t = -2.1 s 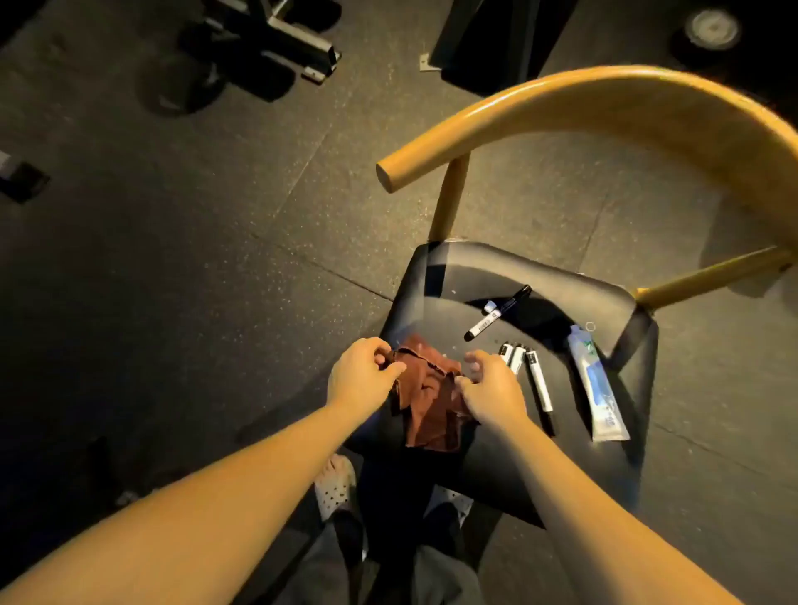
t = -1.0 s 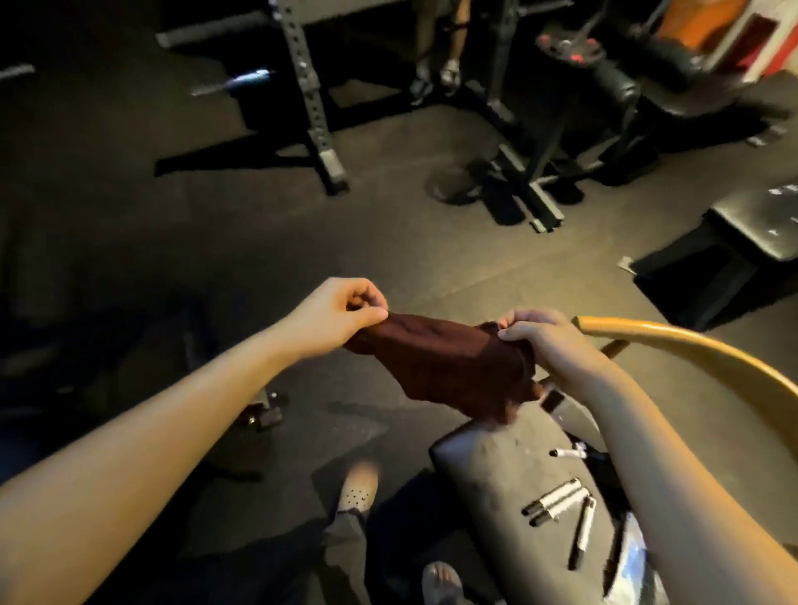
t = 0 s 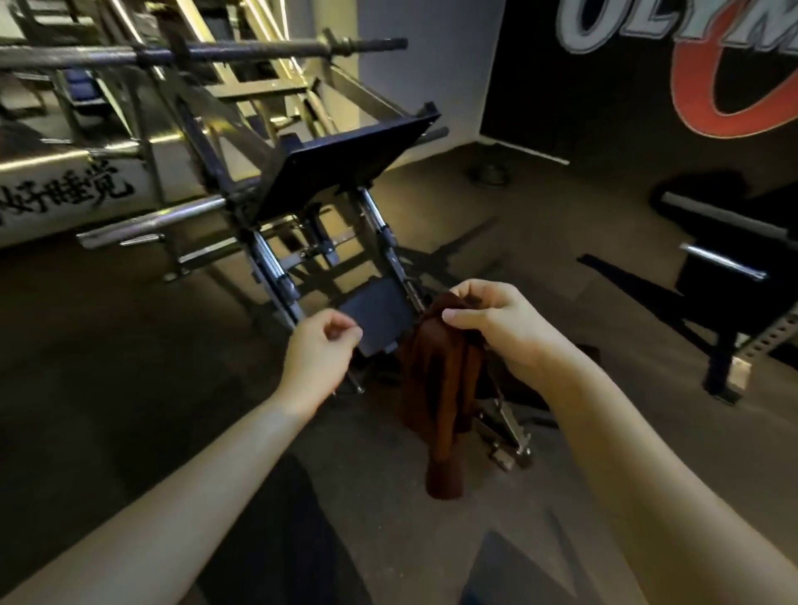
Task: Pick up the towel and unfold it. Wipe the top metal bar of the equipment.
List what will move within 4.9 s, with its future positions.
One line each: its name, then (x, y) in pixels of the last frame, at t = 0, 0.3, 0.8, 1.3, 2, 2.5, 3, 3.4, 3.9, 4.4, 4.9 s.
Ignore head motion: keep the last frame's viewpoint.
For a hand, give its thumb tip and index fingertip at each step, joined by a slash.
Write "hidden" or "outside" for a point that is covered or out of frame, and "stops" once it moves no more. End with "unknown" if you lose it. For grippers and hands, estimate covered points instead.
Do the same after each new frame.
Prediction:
dark brown towel: (441, 380) (339, 317) (294, 274) (277, 208) (201, 134) (160, 101) (154, 105) (151, 113) (119, 144) (191, 130) (235, 90)
left hand: (361, 330)/(362, 330) (294, 335)/(307, 374) (227, 303)/(244, 308) (220, 211)/(222, 213) (132, 107)/(134, 107) (70, 61)/(76, 54) (89, 77)/(93, 75) (87, 71)/(100, 79) (110, 79)/(116, 91) (164, 126)/(173, 143) (208, 83)/(215, 96)
right hand: (446, 313)/(442, 306) (353, 261)/(352, 252) (324, 221)/(324, 209) (303, 162)/(306, 152) (247, 103)/(251, 95) (213, 64)/(218, 60) (216, 75)/(210, 71) (199, 101)/(192, 100) (135, 126)/(138, 134) (189, 94)/(192, 92) (237, 63)/(241, 70)

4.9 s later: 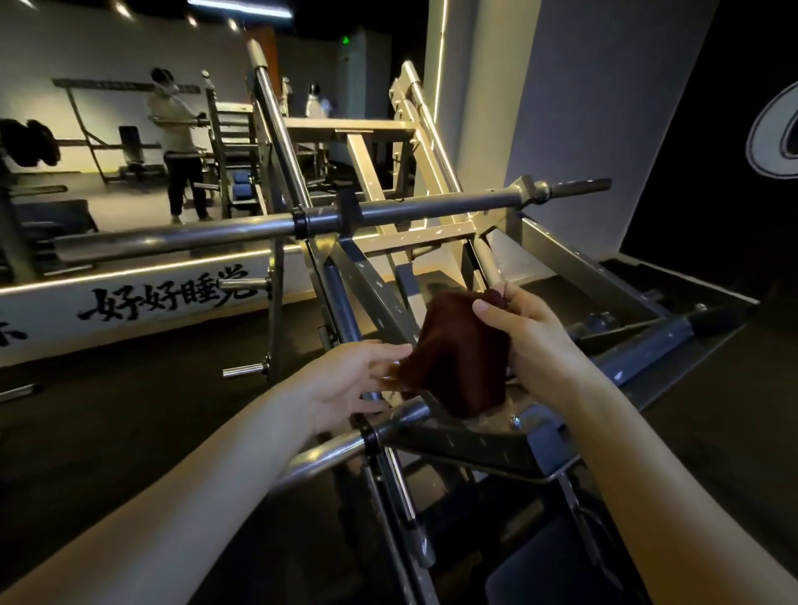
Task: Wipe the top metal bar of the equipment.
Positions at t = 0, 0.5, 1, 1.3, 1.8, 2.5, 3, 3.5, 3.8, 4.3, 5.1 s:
dark brown towel: (459, 353) (475, 310) (453, 283) (450, 306) (460, 277) (548, 328) (569, 360) (560, 352) (535, 381) (556, 406) (622, 376)
left hand: (417, 350)/(411, 348) (433, 288)/(443, 269) (419, 260)/(419, 256) (421, 271)/(418, 272) (468, 286)/(469, 279) (550, 305)/(545, 316) (558, 346)/(578, 342) (556, 336)/(565, 330) (562, 373)/(576, 377) (584, 404)/(583, 390) (642, 366)/(633, 354)
right hand: (479, 308)/(473, 306) (524, 293)/(537, 289) (513, 259)/(517, 259) (498, 283)/(491, 291) (471, 270)/(464, 276) (587, 319)/(571, 298) (597, 363)/(598, 343) (585, 366)/(595, 360) (607, 389)/(659, 379) (640, 386)/(675, 375) (664, 375)/(696, 366)

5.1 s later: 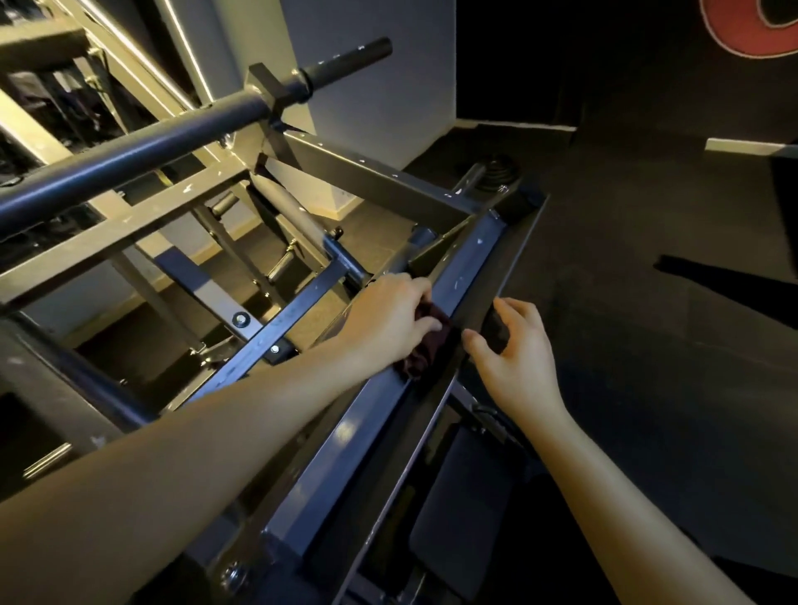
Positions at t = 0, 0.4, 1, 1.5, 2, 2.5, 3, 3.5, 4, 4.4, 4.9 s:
dark brown towel: (424, 346) (414, 358) (439, 325) (421, 352) (441, 321) (489, 241) (486, 243) (461, 275) (432, 220) (452, 232) (446, 237)
left hand: (443, 322)/(427, 311) (434, 336)/(418, 326) (455, 304)/(440, 295) (440, 330)/(425, 318) (457, 302)/(444, 290) (500, 229)/(487, 220) (502, 229)/(486, 222) (476, 255)/(462, 248) (439, 191)/(426, 194) (457, 227)/(458, 214) (452, 240)/(454, 231)
right hand: (467, 328)/(502, 293) (472, 320)/(503, 281) (473, 319)/(507, 278) (475, 320)/(504, 280) (511, 254)/(545, 220) (509, 244)/(539, 206) (509, 245)/(537, 208) (508, 246)/(536, 208) (490, 229)/(492, 209) (481, 240)/(480, 232) (485, 238)/(479, 223)

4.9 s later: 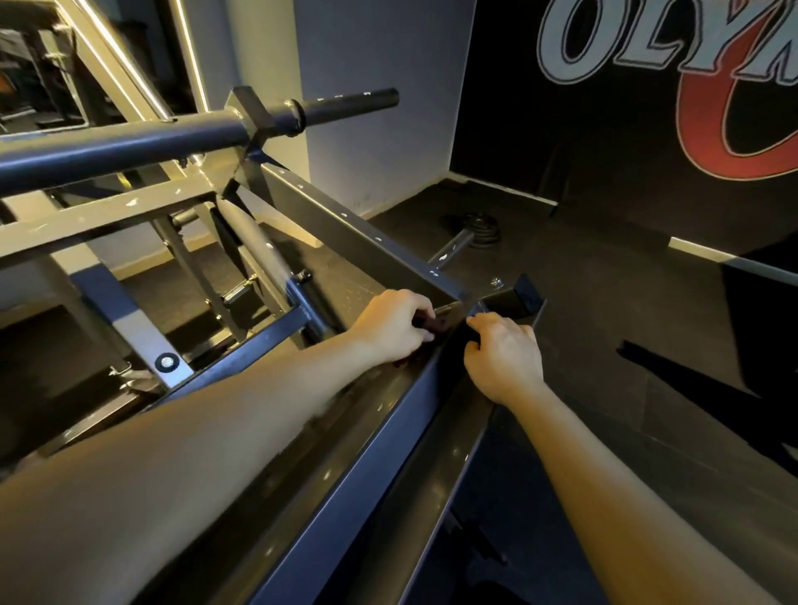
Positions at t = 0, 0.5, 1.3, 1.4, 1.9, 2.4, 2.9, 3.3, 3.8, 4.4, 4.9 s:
dark brown towel: (425, 328) (403, 358) (429, 328) (446, 306) (353, 417) (302, 468) (339, 422) (290, 480) outside outside outside
left hand: (432, 334)/(436, 323) (415, 354)/(415, 347) (433, 325)/(441, 318) (447, 307)/(453, 303) (364, 411)/(383, 403) (318, 469)/(333, 466) (358, 418)/(373, 411) (319, 469)/(338, 460) (204, 603)/(228, 595) outside outside
right hand: (471, 340)/(465, 318) (443, 382)/(440, 361) (448, 383)/(439, 354) (449, 382)/(440, 353) (445, 384)/(440, 355) (444, 386)/(442, 356) (378, 475)/(371, 443) (380, 472)/(366, 453) (381, 475)/(378, 443) (380, 477)/(372, 456) (298, 595)/(296, 532)

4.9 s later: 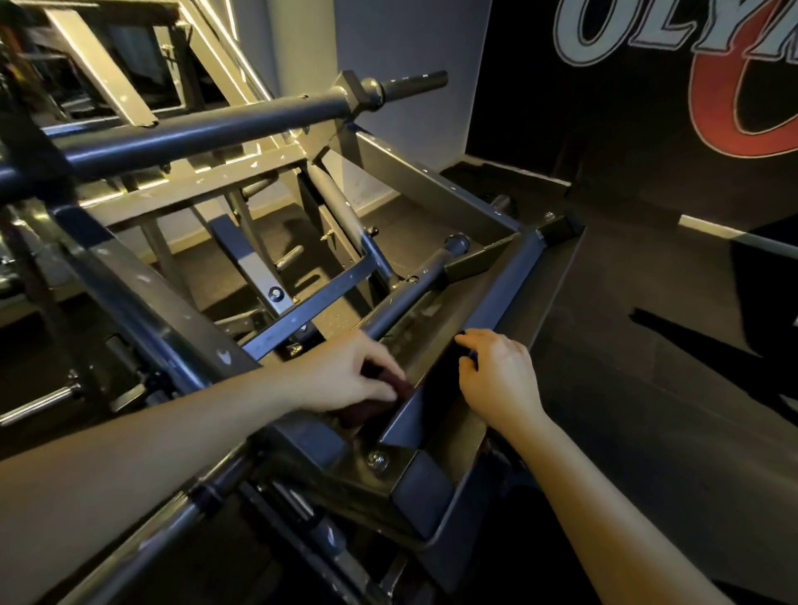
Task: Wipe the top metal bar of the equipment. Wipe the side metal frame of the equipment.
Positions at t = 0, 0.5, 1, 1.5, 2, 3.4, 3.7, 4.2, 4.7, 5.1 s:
dark brown towel: (378, 397) (387, 397) (372, 404) (360, 427) (304, 446) (285, 406) (287, 454) (288, 401) (297, 412) (258, 374)
left hand: (397, 390)/(412, 379) (405, 387)/(418, 375) (393, 389)/(401, 377) (379, 412)/(391, 397) (323, 426)/(327, 405) (298, 402)/(298, 388) (294, 422)/(291, 409) (243, 398)/(274, 378) (264, 418)/(199, 355) (263, 414)/(196, 348)
right hand: (466, 355)/(456, 332) (466, 364)/(454, 337) (466, 365)/(453, 341) (462, 367)/(451, 343) (415, 396)/(401, 372) (359, 430)/(339, 427) (338, 436)/(316, 439) (293, 389)/(282, 367) (279, 407)/(265, 383) (236, 363)/(225, 355)

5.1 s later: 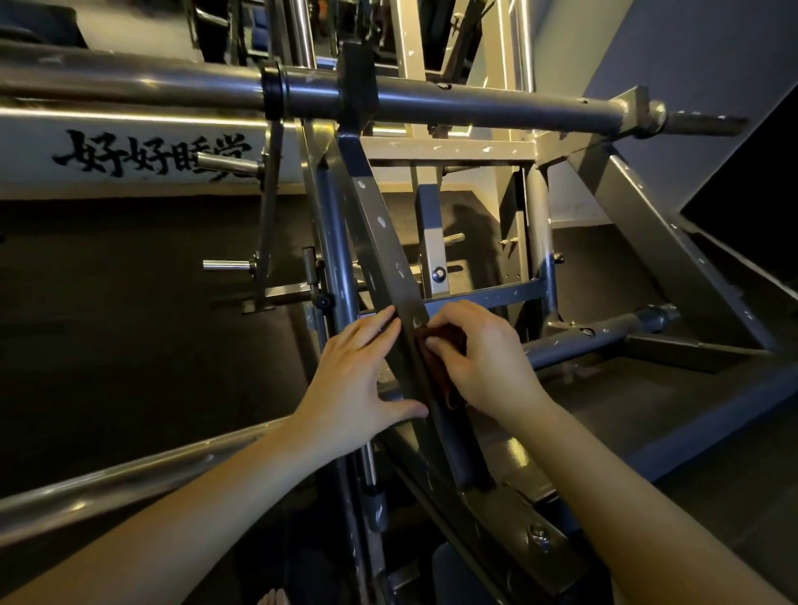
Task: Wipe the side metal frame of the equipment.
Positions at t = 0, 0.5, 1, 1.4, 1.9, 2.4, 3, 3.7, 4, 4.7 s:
dark brown towel: (443, 362) (429, 332) (419, 303) (440, 373) (444, 387) (414, 314) (412, 311) (398, 273) (374, 203) (365, 191)
left hand: (432, 403)/(401, 308) (433, 407)/(400, 298) (435, 408)/(398, 304) (436, 403)/(392, 296) (405, 339)/(374, 245) (386, 318)/(380, 239) (369, 259)/(360, 198) (372, 238)/(358, 175) (371, 236)/(356, 172) (374, 237)/(337, 174)
right hand: (429, 341)/(424, 328) (416, 312)/(413, 304) (406, 282)/(405, 275) (423, 358)/(419, 348) (432, 375)/(424, 361) (405, 296)/(400, 286) (403, 298)/(397, 286) (389, 265)/(382, 254) (368, 183)/(366, 175) (357, 177)/(354, 167)

